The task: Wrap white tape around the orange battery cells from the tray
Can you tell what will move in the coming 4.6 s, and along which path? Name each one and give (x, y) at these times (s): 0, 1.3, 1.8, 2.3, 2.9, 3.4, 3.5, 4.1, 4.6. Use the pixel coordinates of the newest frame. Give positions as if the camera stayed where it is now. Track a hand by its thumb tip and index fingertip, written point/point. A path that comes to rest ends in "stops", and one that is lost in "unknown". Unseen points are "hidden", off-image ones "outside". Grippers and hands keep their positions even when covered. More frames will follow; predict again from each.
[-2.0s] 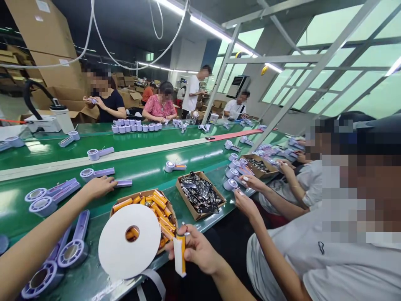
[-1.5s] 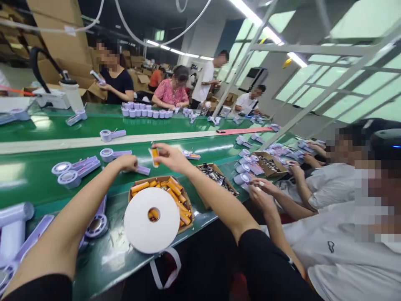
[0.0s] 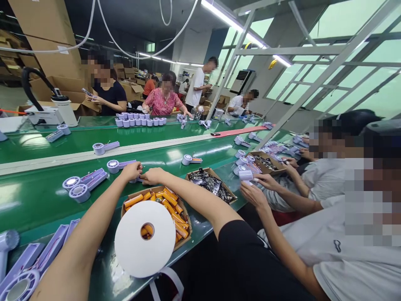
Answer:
white tape roll: (145, 237) (125, 235) (101, 245) (103, 239) (126, 232) (131, 231) (136, 230) (153, 237) (161, 248)
orange battery cell: hidden hidden hidden (154, 206) (171, 214) (171, 215) (174, 209) (186, 209) (196, 214)
purple handheld fan housing: (135, 179) (184, 161) stops
left hand: (144, 171)/(141, 169) (119, 258)/(125, 235) (110, 272)/(103, 255) (114, 266)/(107, 246) (114, 266)/(131, 238) (118, 264)/(140, 236) (132, 262)/(144, 236) (157, 270)/(164, 244) (167, 284)/(178, 263)
right hand: (142, 183)/(141, 179) (172, 296)/(162, 286) outside (157, 207)/(154, 205) (170, 223)/(159, 200) (168, 225)/(158, 200) (170, 216)/(165, 195) (190, 211)/(191, 196) (199, 208)/(203, 188)

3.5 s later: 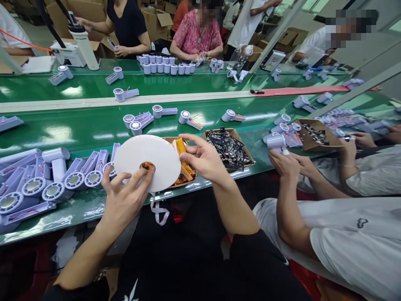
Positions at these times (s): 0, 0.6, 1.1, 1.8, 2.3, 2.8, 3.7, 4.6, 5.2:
white tape roll: (147, 163) (161, 173) (166, 181) (162, 161) (162, 161) (162, 161) (162, 161) (162, 161) (127, 164)
orange battery cell: (181, 149) (194, 155) (203, 160) (221, 157) (222, 165) (202, 151) (146, 121) (156, 127) (156, 127)
purple handheld fan housing: (163, 110) (163, 110) (163, 110) (163, 110) (187, 100) (133, 122) (132, 129) (147, 124) (147, 124)
left hand: (143, 184)/(153, 168) (162, 195)/(169, 178) (169, 204)/(179, 193) (175, 129)/(173, 126) (174, 112)/(178, 110) (129, 132)/(135, 123) (135, 128)/(136, 128) (153, 142)/(156, 130) unknown
right hand: (177, 155)/(176, 139) (198, 156)/(204, 148) (208, 155)/(218, 141) (218, 161)/(214, 154) (221, 167)/(228, 162) (199, 155)/(204, 145) (143, 123)/(141, 118) (169, 125)/(165, 125) (162, 233)/(176, 235)

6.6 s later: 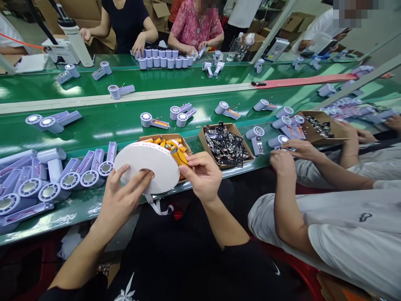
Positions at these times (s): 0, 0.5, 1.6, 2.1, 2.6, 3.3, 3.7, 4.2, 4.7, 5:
white tape roll: (147, 168) (162, 182) (154, 170) (154, 170) (154, 170) (154, 170) (154, 170) (154, 170) (154, 173) (142, 166)
orange battery cell: (182, 157) (213, 163) (235, 186) (183, 113) (109, 111) (136, 112) (147, 117) (166, 126) stops
purple handheld fan housing: (185, 117) (185, 117) (190, 114) (137, 123) (127, 125) (136, 119) (143, 120) (157, 122) stops
left hand: (134, 190)/(154, 176) (170, 208)/(174, 188) (177, 123)/(176, 123) (138, 133)/(137, 133) (142, 125)/(143, 127) (147, 123)/(147, 125) (148, 121)/(149, 123) (156, 125)/(155, 122) (140, 196)/(153, 172) (137, 187)/(138, 172)
right hand: (180, 166)/(185, 162) (209, 160)/(209, 153) (223, 190)/(224, 180) (186, 142)/(192, 126) (150, 129)/(146, 121) (152, 133)/(149, 126) (151, 133)/(150, 129) (161, 127)/(165, 123) (196, 167)/(193, 170) (152, 227)/(160, 228)

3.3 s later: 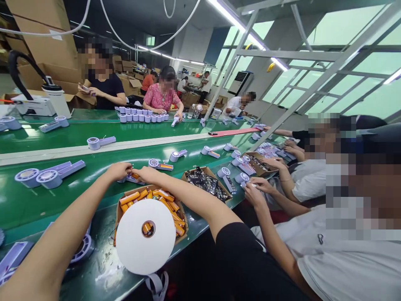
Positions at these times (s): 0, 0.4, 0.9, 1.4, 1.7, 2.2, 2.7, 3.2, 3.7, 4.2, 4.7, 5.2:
white tape roll: (146, 235) (146, 235) (146, 235) (147, 240) (135, 235) (124, 240) (130, 239) (136, 236) (142, 233) (147, 240) (153, 229) (144, 219)
orange battery cell: (134, 176) (147, 172) (162, 167) stops
orange battery cell: hidden hidden hidden hidden hidden (162, 208) (182, 226) (180, 223) (190, 217) (191, 222) (213, 212) (231, 248)
purple handheld fan housing: (128, 178) (130, 176) (153, 164) stops
left hand: (130, 172)/(130, 173) (132, 170)/(132, 171) (143, 176)/(141, 172) (127, 283)/(144, 239) (126, 269)/(131, 246) (115, 276)/(126, 251) (120, 277)/(140, 246) (123, 275)/(147, 248) (146, 273)/(160, 243) (152, 277)/(170, 249) (170, 266)/(184, 238) (185, 253)/(192, 225)
right hand: (136, 182)/(132, 175) (135, 182)/(133, 178) (146, 176)/(150, 172) (192, 222)/(187, 225) outside (162, 212)/(157, 207) (181, 220)/(172, 207) (178, 234)/(165, 216) (190, 218)/(182, 197) (191, 231)/(183, 209) (210, 213)/(205, 198) (232, 247)/(227, 233)

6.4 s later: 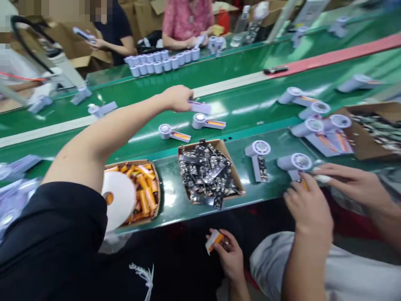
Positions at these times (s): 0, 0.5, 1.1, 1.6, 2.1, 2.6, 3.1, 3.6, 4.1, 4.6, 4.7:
white tape roll: (113, 199) (113, 199) (113, 199) (113, 199) (113, 199) (109, 197) (93, 205) (75, 213) (82, 219) (92, 219) (93, 218)
orange battery cell: (214, 241) (189, 254) outside (101, 154) (105, 156) (40, 207) stops
orange battery cell: hidden hidden hidden hidden hidden hidden hidden (124, 203) (106, 226) (111, 219) (112, 219)
purple handheld fan housing: (194, 106) (111, 154) (123, 153) (121, 153) (111, 153) (27, 206) stops
left hand: (184, 109)/(186, 102) (106, 155)/(106, 153) (120, 151)/(123, 152) (124, 144)/(128, 143) (122, 140)/(126, 138) (101, 230)/(104, 207) unknown
right hand: (211, 240)/(216, 231) (198, 239)/(203, 226) (102, 166)/(109, 149) (125, 152)/(123, 147) (126, 155)/(124, 150) (114, 245)/(127, 229) (114, 248)/(122, 233) (110, 207)/(122, 192) (95, 241)/(109, 206) (99, 240)/(114, 206) (101, 238)/(115, 207)

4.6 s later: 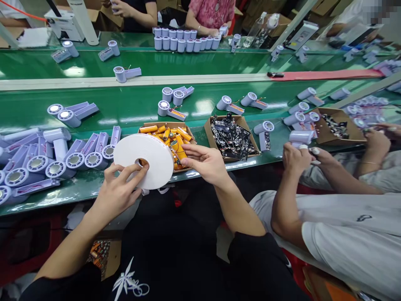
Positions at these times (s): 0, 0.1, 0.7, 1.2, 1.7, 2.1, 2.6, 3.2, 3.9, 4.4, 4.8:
white tape roll: (143, 161) (145, 161) (145, 158) (153, 154) stops
orange battery cell: (181, 152) (181, 152) (183, 154) (236, 137) (196, 168) (200, 170) (187, 210) (205, 192) (168, 102) (166, 109) (164, 114)
purple handheld fan housing: (182, 95) (182, 95) (182, 95) (182, 95) (182, 95) (182, 95) (182, 95) (203, 91) (152, 108) (156, 110) (159, 111)
left hand: (138, 182)/(147, 166) (139, 182)/(148, 166) (137, 180)/(154, 168) (158, 184)/(162, 163) (181, 173)/(188, 171) (186, 176)/(192, 183) (217, 118)/(214, 113) (186, 105)/(190, 102) (158, 109)/(157, 111) (163, 109)/(163, 110) (165, 107)/(166, 109)
right hand: (177, 163)/(176, 146) (177, 163)/(177, 147) (176, 170)/(178, 161) (223, 144)/(226, 131) (183, 178)/(187, 161) (191, 177)/(189, 161) (192, 233)/(177, 205) (206, 204)/(199, 188) (167, 106)/(168, 98) (168, 117)/(166, 110) (166, 120)/(165, 116)

